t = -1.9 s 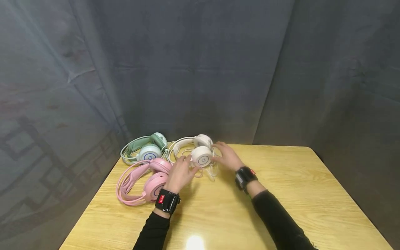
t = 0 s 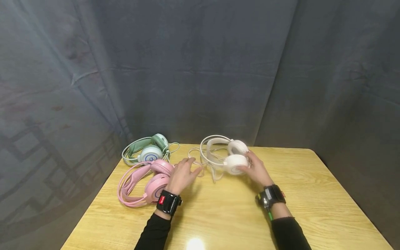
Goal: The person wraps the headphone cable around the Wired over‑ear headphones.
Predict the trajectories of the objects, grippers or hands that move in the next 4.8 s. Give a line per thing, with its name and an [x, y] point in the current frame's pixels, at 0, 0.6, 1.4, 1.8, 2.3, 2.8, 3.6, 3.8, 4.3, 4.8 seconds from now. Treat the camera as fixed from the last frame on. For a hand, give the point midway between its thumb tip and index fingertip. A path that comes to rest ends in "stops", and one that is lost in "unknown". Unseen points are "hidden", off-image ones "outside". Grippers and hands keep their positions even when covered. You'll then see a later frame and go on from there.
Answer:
white wired over-ear headphones: [227, 154] [229, 156] [205, 152] [202, 152] [193, 148] [193, 149] [205, 153] [209, 153] [216, 155] [219, 155]
left hand: [200, 164] [206, 156] [190, 156] [184, 163] [180, 162] [180, 163] [185, 160] [188, 161] [193, 160] [202, 154]
right hand: [242, 163] [250, 168] [226, 155] [223, 151] [217, 159] [222, 169] [256, 170] [260, 170] [241, 157] [239, 154]

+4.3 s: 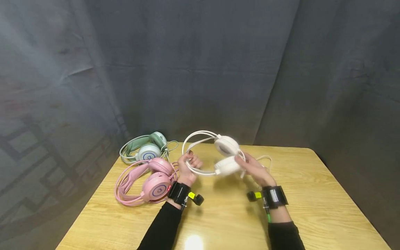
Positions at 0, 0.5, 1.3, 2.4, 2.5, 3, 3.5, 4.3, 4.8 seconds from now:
white wired over-ear headphones: [214, 154] [217, 154] [218, 154] [216, 158] [217, 158] [208, 149] [209, 145] [218, 148] [209, 146]
left hand: [192, 159] [200, 153] [200, 154] [194, 160] [193, 160] [184, 157] [186, 157] [194, 161] [186, 160]
right hand: [239, 156] [238, 153] [237, 153] [236, 156] [236, 155] [249, 162] [249, 157] [229, 167] [226, 169]

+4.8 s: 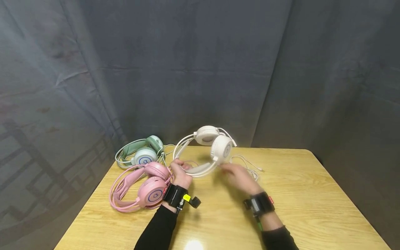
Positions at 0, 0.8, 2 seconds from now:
white wired over-ear headphones: [205, 149] [199, 150] [212, 160]
right hand: [223, 172] [224, 163] [224, 134]

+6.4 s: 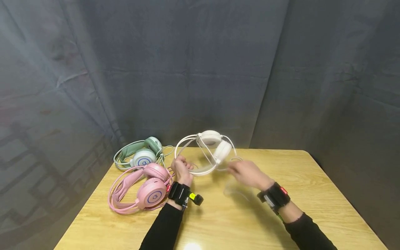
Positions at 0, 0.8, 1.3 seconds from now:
right hand: [231, 174] [224, 157] [230, 146]

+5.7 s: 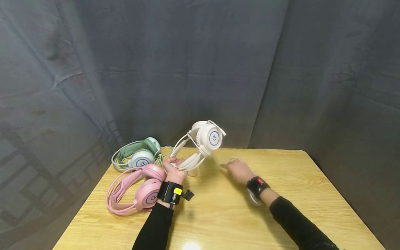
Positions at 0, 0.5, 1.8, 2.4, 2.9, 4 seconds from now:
white wired over-ear headphones: [199, 143] [201, 142] [201, 147] [194, 146] [196, 147] [205, 154]
left hand: [177, 161] [178, 159] [178, 162] [177, 156] [180, 155] [188, 157]
right hand: [225, 169] [213, 177] [218, 168] [218, 163] [216, 157] [224, 143]

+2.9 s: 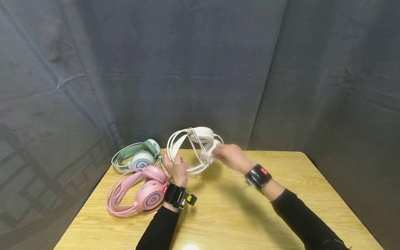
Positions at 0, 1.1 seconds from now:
white wired over-ear headphones: [196, 149] [205, 155]
left hand: [180, 156] [188, 158]
right hand: [216, 158] [224, 144]

